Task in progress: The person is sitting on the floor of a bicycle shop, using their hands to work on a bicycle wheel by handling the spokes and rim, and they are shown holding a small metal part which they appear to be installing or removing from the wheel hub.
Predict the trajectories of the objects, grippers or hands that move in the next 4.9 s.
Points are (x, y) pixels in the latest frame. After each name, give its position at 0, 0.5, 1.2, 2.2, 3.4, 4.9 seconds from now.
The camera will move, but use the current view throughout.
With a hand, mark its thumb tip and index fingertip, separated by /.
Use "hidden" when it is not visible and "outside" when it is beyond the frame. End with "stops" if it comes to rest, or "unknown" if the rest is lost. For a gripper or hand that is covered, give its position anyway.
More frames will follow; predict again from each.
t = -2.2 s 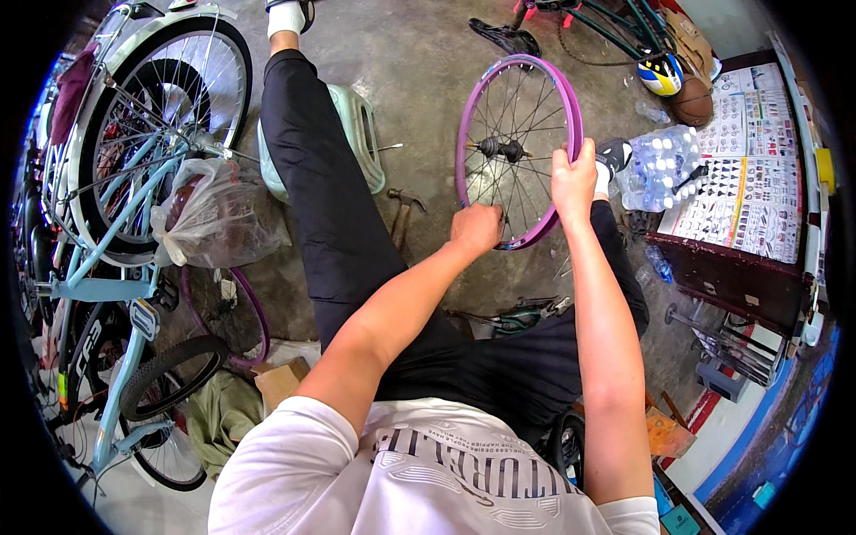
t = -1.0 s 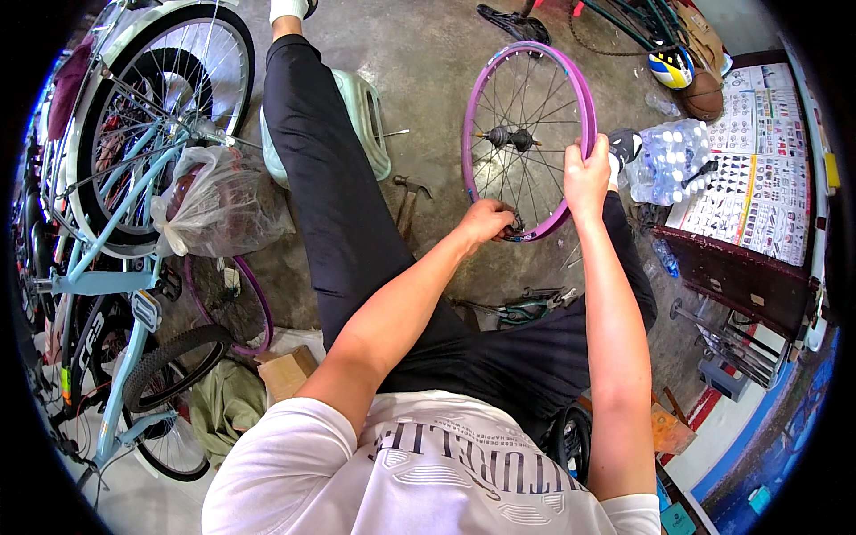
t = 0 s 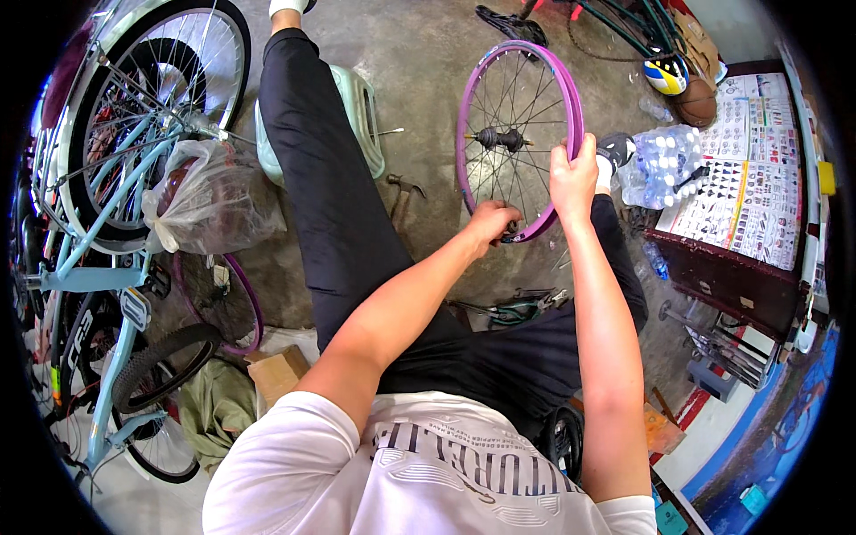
small round metal spoke wrench: (511, 227) (514, 224) (511, 225) (520, 207) (524, 219) (538, 227)
left hand: (517, 212)/(514, 219) (520, 211)/(519, 222) (516, 214)/(502, 221) (514, 209)/(509, 202) (515, 224)/(517, 216) (544, 224)/(517, 211)
right hand: (561, 147)/(568, 144) (557, 139)/(565, 136) (557, 141)/(565, 138) (569, 153)/(576, 151) (563, 158)/(572, 156) (565, 169)/(573, 161)

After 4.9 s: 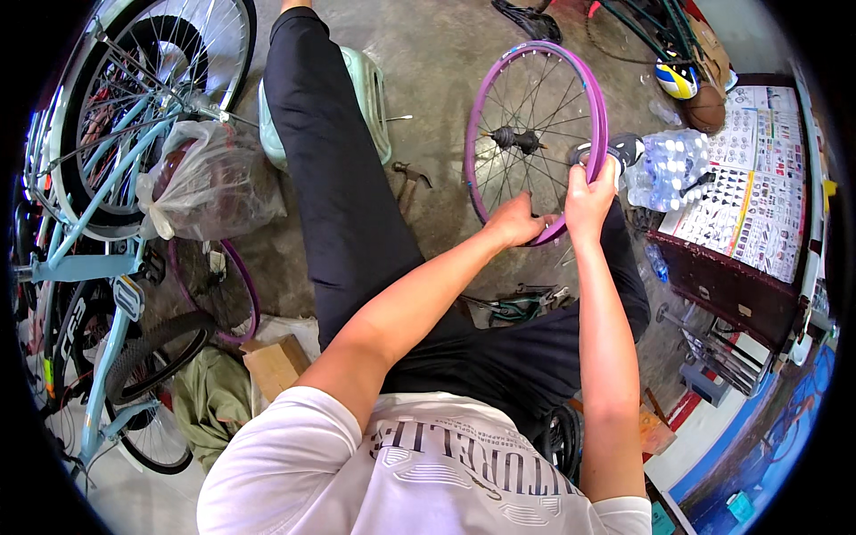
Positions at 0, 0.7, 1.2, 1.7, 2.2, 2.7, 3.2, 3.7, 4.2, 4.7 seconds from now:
small round metal spoke wrench: (546, 222) (545, 226) (538, 226) (538, 229) (529, 228) (520, 228) (519, 231) (509, 220) (526, 232) (525, 230)
left hand: (553, 220)/(525, 204) (544, 227)/(521, 215) (544, 220)/(532, 205) (543, 225)/(526, 227) (527, 237)/(519, 223) (525, 226)/(524, 214) (517, 232)/(515, 219) (504, 220)/(501, 210) (523, 226)/(526, 223) (526, 228)/(531, 222)
right hand: (580, 166)/(588, 158) (580, 172)/(589, 164) (576, 169)/(586, 161) (581, 175)/(589, 165) (588, 112)/(603, 110) (585, 115)/(598, 105) (596, 129)/(609, 122) (576, 120)/(589, 109) (580, 119)/(592, 110) (578, 113)/(591, 104)

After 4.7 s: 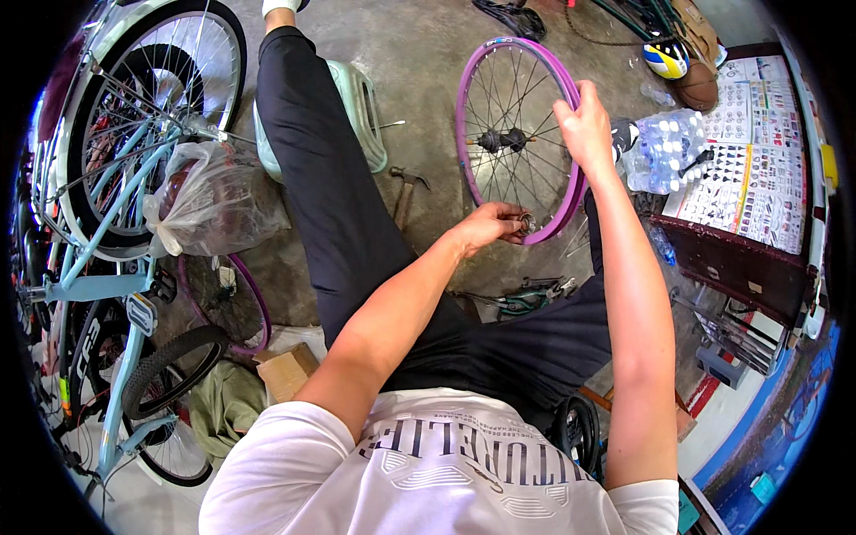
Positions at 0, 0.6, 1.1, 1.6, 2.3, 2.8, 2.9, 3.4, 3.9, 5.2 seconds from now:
small round metal spoke wrench: (523, 223) (521, 224) (522, 209) (528, 228) (518, 231) (508, 196) (513, 200) (537, 224) stops
left hand: (524, 221)/(528, 215) (525, 207)/(520, 207) (533, 214)/(527, 216) (521, 225)/(517, 221) (523, 218)/(526, 225) (508, 198)/(506, 193) (522, 210)/(523, 205) (533, 219)/(534, 223) (543, 219)/(540, 229) (538, 221)/(523, 213)
right hand: (561, 102)/(574, 93) (573, 107)/(586, 99) (575, 108)/(590, 99) (573, 107)/(588, 98) (573, 104)/(587, 97) (578, 113)/(591, 104) (576, 112)/(590, 102) (566, 110)/(577, 99) (561, 109)/(574, 99) (573, 109)/(588, 101)

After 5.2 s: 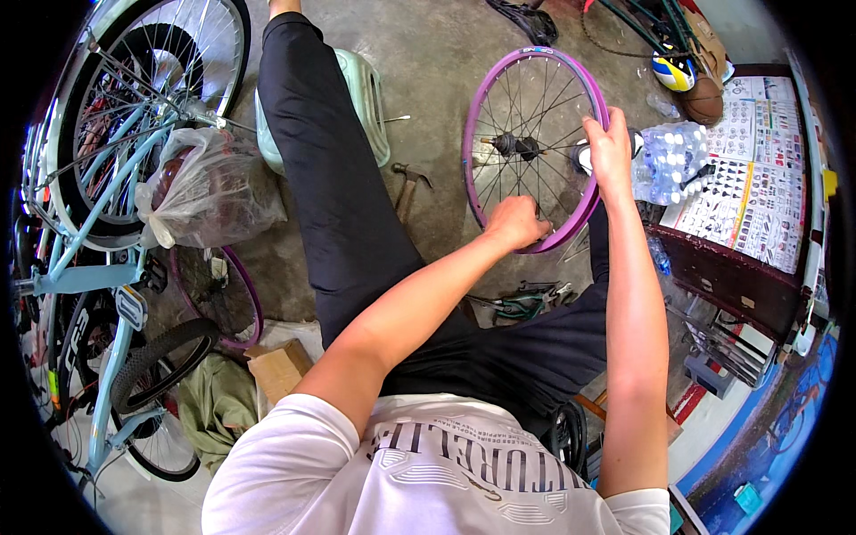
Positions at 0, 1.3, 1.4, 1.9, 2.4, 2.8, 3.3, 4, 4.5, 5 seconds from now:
left hand: (543, 227)/(527, 217) (542, 235)/(536, 214) (546, 234)/(540, 221) (541, 226)/(531, 210) (544, 232)/(534, 220) (523, 218)/(516, 211) (541, 226)/(533, 220) (550, 220)/(546, 218) (552, 222)/(544, 216) (550, 223)/(550, 223)

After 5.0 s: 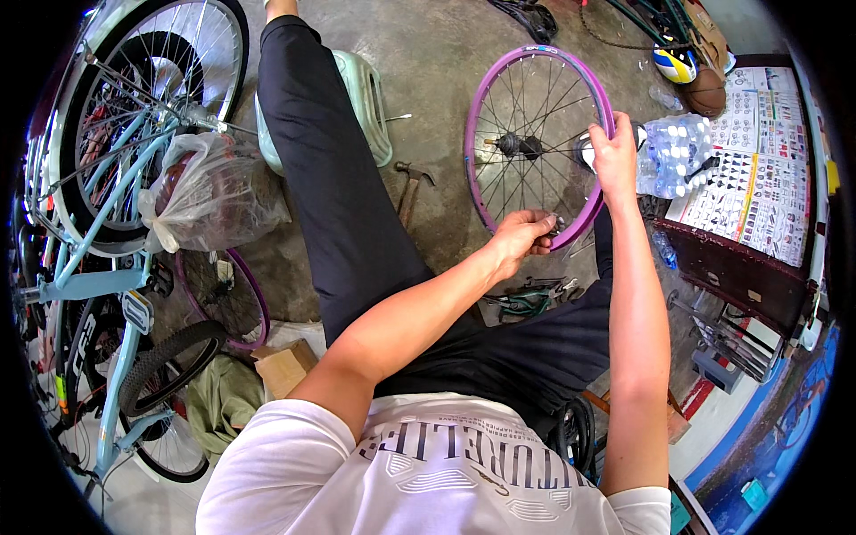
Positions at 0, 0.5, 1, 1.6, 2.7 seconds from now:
left hand: (554, 219)/(554, 220) (556, 218)/(542, 218) (546, 200)/(536, 194) (554, 209)/(540, 211) (549, 209)/(543, 208)

